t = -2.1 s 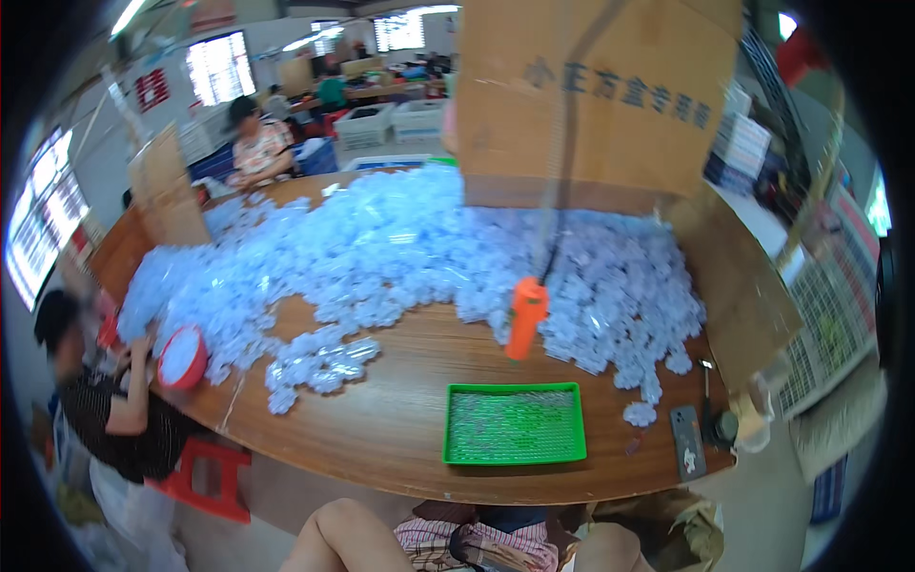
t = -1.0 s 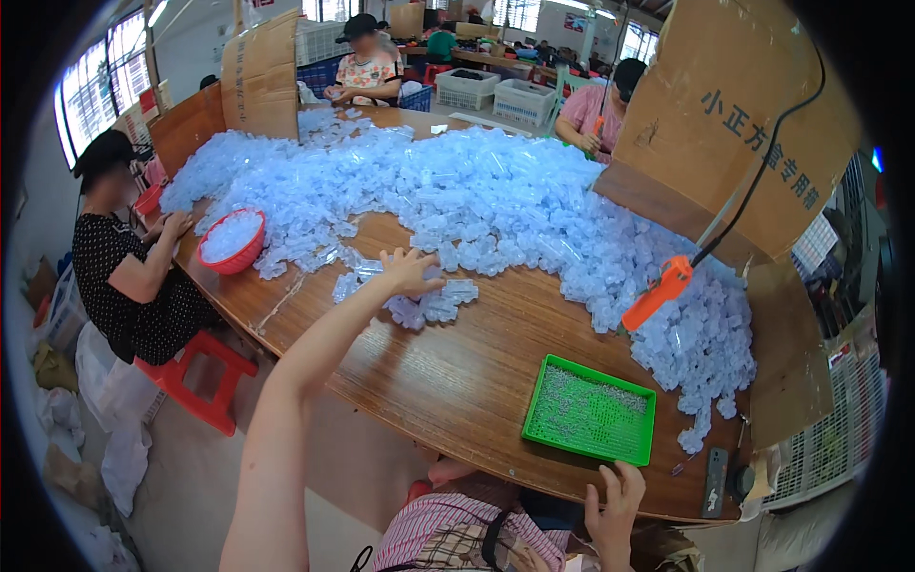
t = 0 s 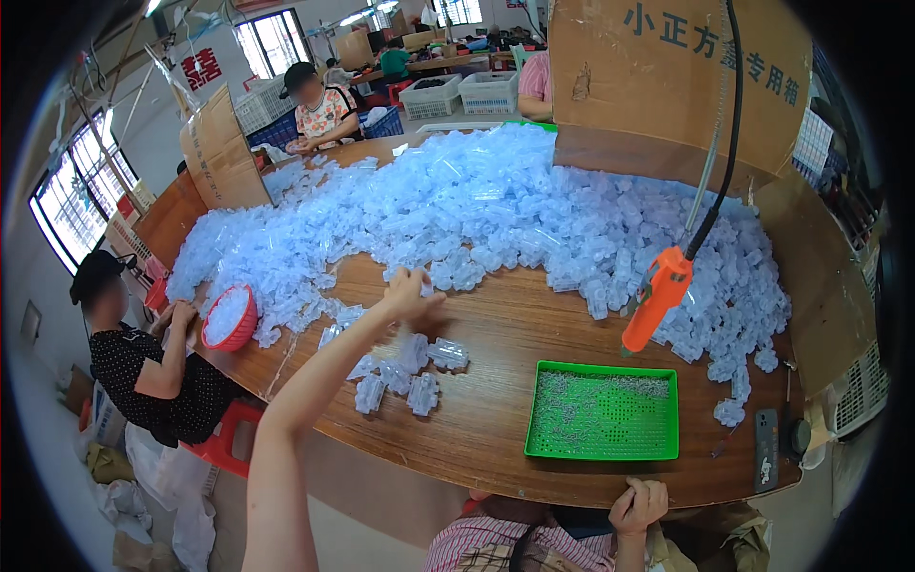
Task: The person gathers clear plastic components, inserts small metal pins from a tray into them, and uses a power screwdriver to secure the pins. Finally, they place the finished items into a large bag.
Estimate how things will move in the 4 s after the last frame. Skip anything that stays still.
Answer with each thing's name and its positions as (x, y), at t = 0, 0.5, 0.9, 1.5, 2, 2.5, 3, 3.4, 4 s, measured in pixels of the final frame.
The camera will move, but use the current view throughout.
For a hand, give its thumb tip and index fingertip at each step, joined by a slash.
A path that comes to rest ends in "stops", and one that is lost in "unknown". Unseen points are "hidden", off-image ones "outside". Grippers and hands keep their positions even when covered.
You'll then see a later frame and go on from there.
clear plastic component: hidden (462, 271) (479, 285) (519, 324) (489, 302) (536, 297) stops
clear plastic component: (448, 353) (448, 353) (448, 353) (448, 353) (448, 353) (491, 386) (509, 354) (513, 345) (510, 301)
left hand: (447, 308)/(432, 287) (455, 292)/(448, 273) (469, 302)/(465, 281) (507, 347)/(502, 321) (485, 310)/(478, 298) (482, 401)/(493, 362) (501, 369)/(507, 326) (492, 342)/(524, 339) (506, 302)/(495, 283)

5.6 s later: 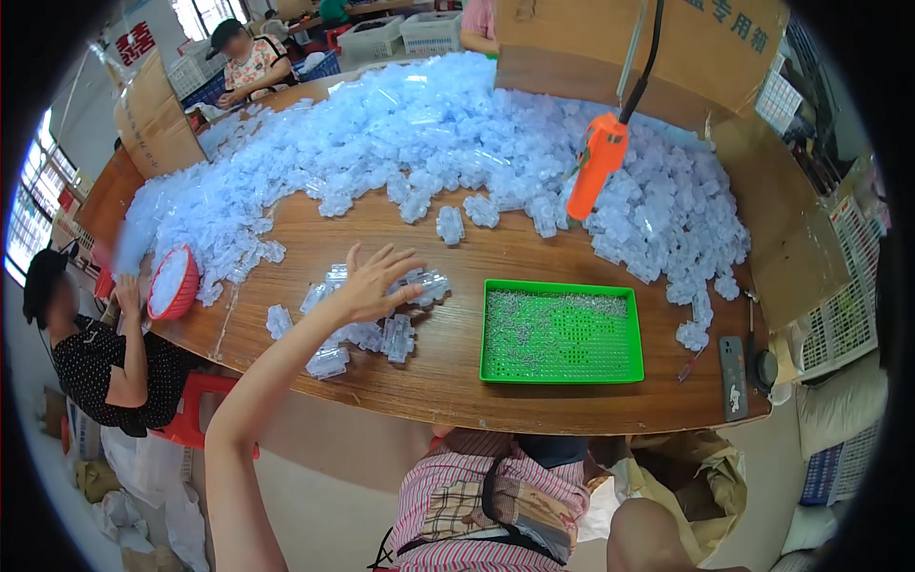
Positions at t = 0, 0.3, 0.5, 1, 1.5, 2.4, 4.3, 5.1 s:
clear plastic component: (427, 287) (432, 292) (434, 289) (452, 322) (507, 414) (495, 405) (536, 399) (588, 407)
clear plastic component: (397, 336) (397, 336) (397, 336) (397, 336) (397, 336) (396, 341) (537, 404) (537, 404)
clear plastic component: hidden hidden hidden (384, 302) (384, 302) (384, 302) (455, 353) (488, 402)
clear plastic component: hidden hidden hidden (401, 270) (401, 270) (401, 270) (401, 270) (432, 283)
left hand: (416, 294)/(417, 265) (421, 307)/(420, 272) (429, 309)/(421, 267) (448, 345)/(446, 307) (504, 443)/(506, 399) (397, 372)/(392, 316) (446, 375)/(453, 322) (429, 294)/(426, 270)

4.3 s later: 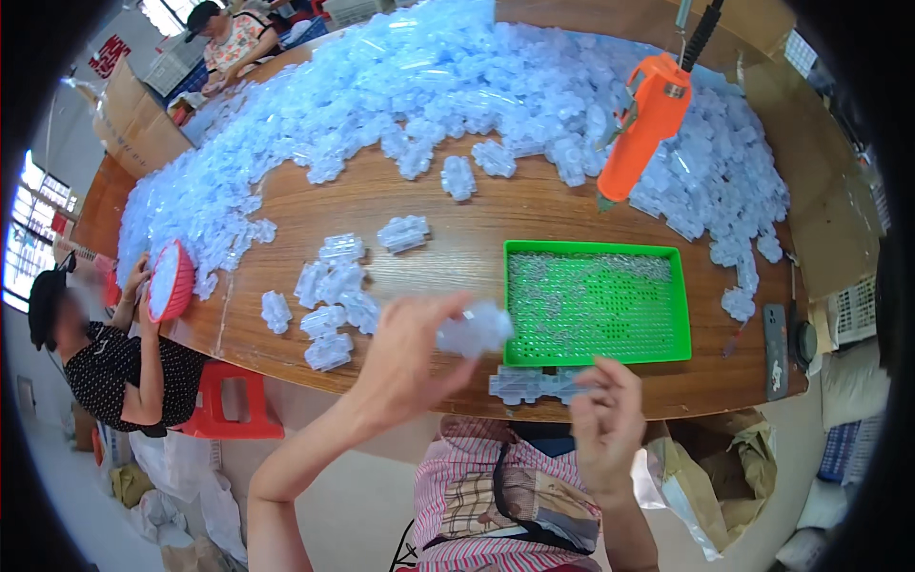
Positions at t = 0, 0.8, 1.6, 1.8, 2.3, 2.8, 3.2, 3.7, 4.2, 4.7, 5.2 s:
clear plastic component: (572, 383) (628, 384) stops
clear plastic component: (475, 329) (516, 384) (532, 384) (499, 381) (502, 385) (520, 388) (513, 383) stops
clear plastic component: (403, 233) (442, 247) (660, 387) (679, 388) (667, 383) stops
bunch of small metal pins: hidden hidden hidden hidden hidden hidden hidden (549, 286) (547, 289) (568, 290) (543, 309)
left hand: (465, 358)/(468, 298) (439, 261)/(434, 232) (561, 432)/(566, 354) (495, 428)/(526, 399) (503, 407)/(516, 394) (516, 423)/(512, 377) (443, 305)/(447, 290) (444, 326)/(447, 310) (459, 312)/(464, 299) (473, 284)/(486, 267) (528, 251)/(586, 230)
right hand: (572, 397)/(595, 364) (648, 381)/(652, 371) (682, 390)/(682, 364) (694, 389)/(699, 375) (687, 381)/(703, 369) unknown

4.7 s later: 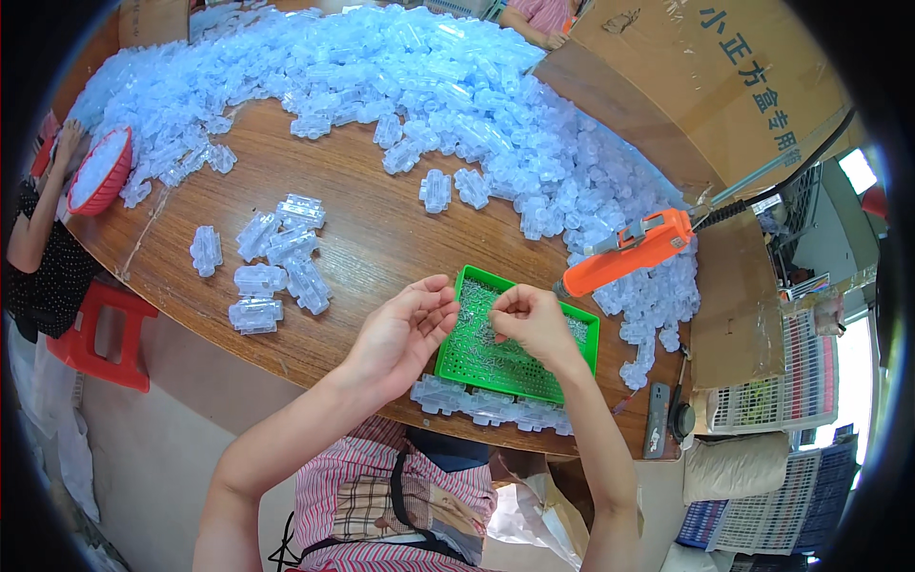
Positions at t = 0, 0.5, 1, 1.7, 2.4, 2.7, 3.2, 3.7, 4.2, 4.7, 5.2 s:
bunch of small metal pins: (499, 322) (490, 331) (492, 357) (493, 425) (508, 447) (513, 454) (524, 459) (513, 466) (496, 463) (499, 460) (503, 458)
left hand: (431, 290)/(440, 278) (491, 277)/(543, 277) (504, 303)/(539, 302) (509, 374)/(549, 393) unknown
right hand: (492, 317)/(495, 312) (506, 335)/(501, 328) (523, 351)/(517, 343) (613, 403)/(608, 397) (578, 427)/(579, 419) (576, 428)/(581, 418) (550, 463)/(559, 451) (566, 453)/(575, 448) (556, 436)/(565, 433) (557, 436)/(567, 431) (570, 441)/(581, 437)

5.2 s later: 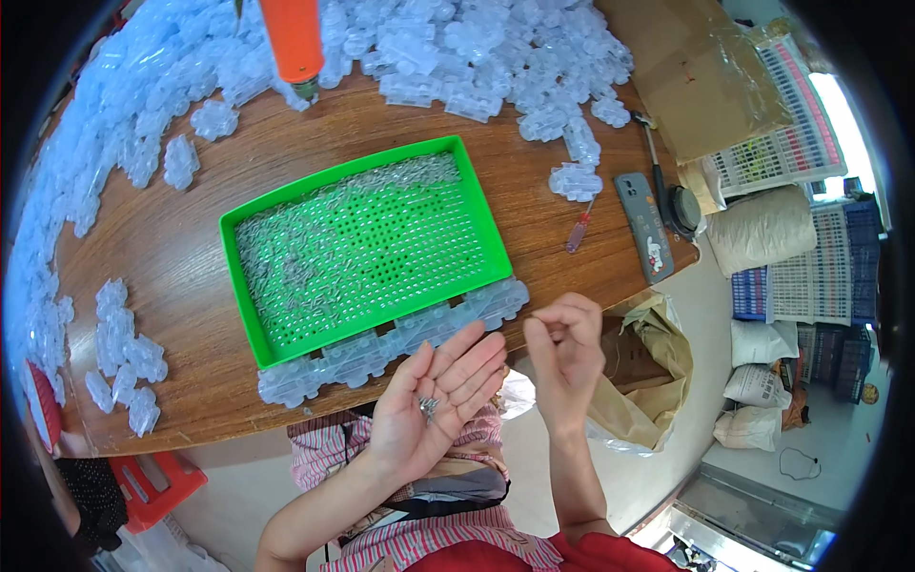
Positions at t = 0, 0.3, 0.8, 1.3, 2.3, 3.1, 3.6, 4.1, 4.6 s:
bunch of small metal pins: (427, 406) (441, 402) (446, 403) (399, 423) (410, 411) (413, 409) (410, 413) (406, 417) (403, 422)
left hand: (423, 341)/(479, 326) (423, 330)/(496, 315) (432, 334)/(503, 319) (400, 364)/(452, 350) (388, 341)/(466, 327) (390, 341)/(463, 319) unknown
right hand: (523, 329)/(534, 319) (468, 410)/(466, 393) (470, 401)/(468, 391) (496, 324)/(495, 310) (479, 386)/(472, 370) (457, 395)/(456, 388) (484, 328)/(483, 313) (494, 334)/(480, 315) (449, 419)/(434, 406)

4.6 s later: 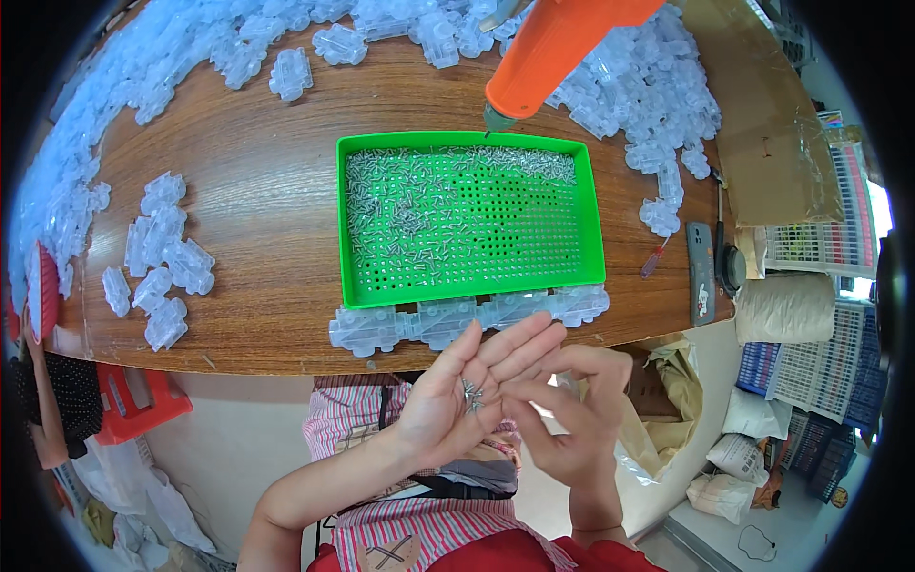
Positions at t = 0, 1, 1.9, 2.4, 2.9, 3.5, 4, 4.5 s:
right hand: (517, 400)/(516, 384) (515, 395)/(515, 389) (532, 339)/(538, 331) (485, 409)/(483, 396) (470, 408)/(475, 390) (525, 374)/(527, 366) (520, 335)/(523, 323) (514, 327)/(509, 314)

